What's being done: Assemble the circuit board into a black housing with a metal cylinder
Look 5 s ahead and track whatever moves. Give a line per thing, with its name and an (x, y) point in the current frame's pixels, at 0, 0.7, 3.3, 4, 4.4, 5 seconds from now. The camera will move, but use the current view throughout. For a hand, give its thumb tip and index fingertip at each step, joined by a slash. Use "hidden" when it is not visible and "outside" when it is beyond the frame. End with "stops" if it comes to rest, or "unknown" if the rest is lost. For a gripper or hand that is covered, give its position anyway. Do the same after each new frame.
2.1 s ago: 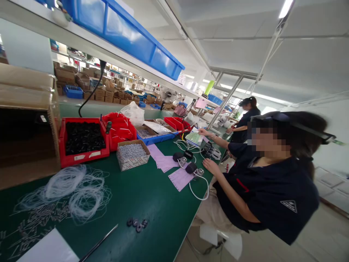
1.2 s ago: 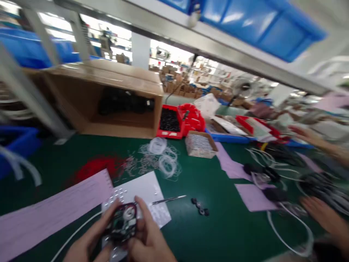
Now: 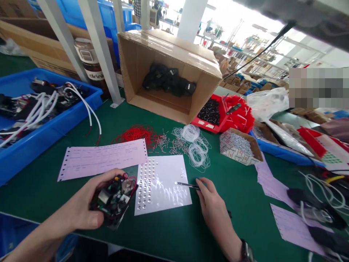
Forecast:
circuit board assembly with metal cylinder and white cable: (116, 198) (133, 203) (148, 176) (153, 175) stops
metal tweezers: (192, 186) (178, 176) (189, 181) (183, 181) stops
left hand: (103, 220)/(128, 182) (133, 228)/(151, 190) (154, 196)/(150, 163) (153, 190)/(152, 162) stops
right hand: (202, 189)/(197, 182) (171, 172)/(166, 178) (184, 182)/(182, 181) (176, 177)/(175, 179) (175, 176)/(174, 178) (174, 175)/(173, 178)

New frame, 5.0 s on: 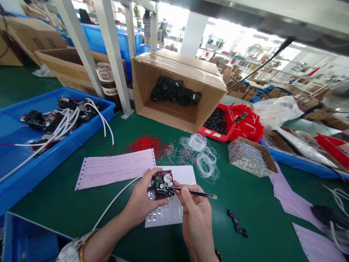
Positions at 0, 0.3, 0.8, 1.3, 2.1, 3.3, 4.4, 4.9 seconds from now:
circuit board assembly with metal cylinder and white cable: (163, 185) (163, 184) (163, 185) (163, 185) (163, 185) (163, 185) (155, 140) (154, 141)
left hand: (164, 199)/(162, 171) (165, 199)/(162, 172) (164, 199)/(163, 172) (164, 200)/(162, 172) (164, 201)/(162, 172) (165, 199)/(163, 173) (154, 146)/(151, 137) unknown
right hand: (185, 186)/(183, 189) (185, 186)/(183, 189) (184, 186)/(182, 189) (185, 185)/(183, 189) (185, 184)/(184, 187) (184, 183)/(184, 186) (176, 114)/(177, 109) (176, 101)/(179, 99)

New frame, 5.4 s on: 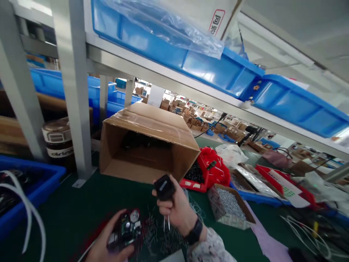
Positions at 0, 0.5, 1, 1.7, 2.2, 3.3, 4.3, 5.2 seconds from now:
circuit board assembly with metal cylinder and white cable: (127, 229) (148, 243) (148, 243) (148, 240) (148, 239) (130, 254) outside outside
metal tweezers: (166, 221) hidden hidden hidden hidden hidden outside hidden
black plastic housing cover: (164, 188) (163, 234) (154, 245) (152, 240) (151, 241) (140, 252) outside hidden
left hand: (129, 236)/(123, 210) outside/(148, 226) outside/(147, 229) outside/(144, 227) outside/(143, 226) outside/(134, 232) (125, 258)/(125, 260) unknown
right hand: (170, 174)/(154, 183) (168, 216)/(159, 219) (157, 231)/(151, 223) (156, 225)/(150, 222) (155, 228)/(150, 221) (140, 255)/(139, 245) outside unknown

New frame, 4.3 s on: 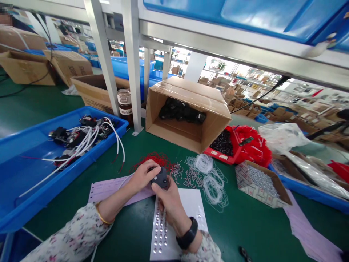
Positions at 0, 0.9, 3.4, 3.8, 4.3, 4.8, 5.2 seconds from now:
circuit board assembly with metal cylinder and white cable: (157, 179) (152, 198) (186, 193) stops
metal tweezers: (162, 215) hidden (219, 190) (208, 189) hidden hidden hidden
black plastic housing cover: (161, 178) (152, 215) (181, 202) stops
left hand: (161, 167)/(161, 172) (153, 239)/(156, 193) (173, 168)/(171, 166) (179, 184)/(178, 184) (179, 185)/(183, 190) (175, 181)/(178, 181) (175, 178)/(176, 180)
right hand: (155, 184)/(160, 177) (146, 220)/(159, 193) (210, 190)/(208, 186) (199, 193)/(198, 193) (199, 199)/(193, 197) (200, 204)/(190, 199) (198, 186)/(194, 185)

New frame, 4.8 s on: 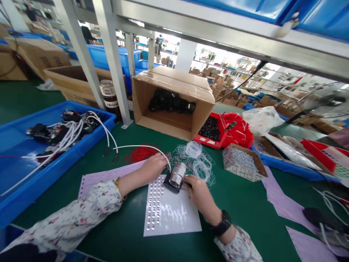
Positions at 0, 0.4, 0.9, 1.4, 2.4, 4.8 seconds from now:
metal tweezers: hidden hidden (203, 169) (185, 196) (193, 195) hidden
left hand: (165, 166)/(168, 167) (166, 164)/(166, 166) (165, 167)/(167, 166) (162, 163)/(164, 165) (158, 175)/(160, 178) (86, 177)/(86, 178)
right hand: (188, 184)/(180, 181) (187, 169)/(184, 169) (192, 171)/(191, 171) (183, 194)/(180, 197) (186, 191)/(184, 194) (177, 186)/(177, 171)

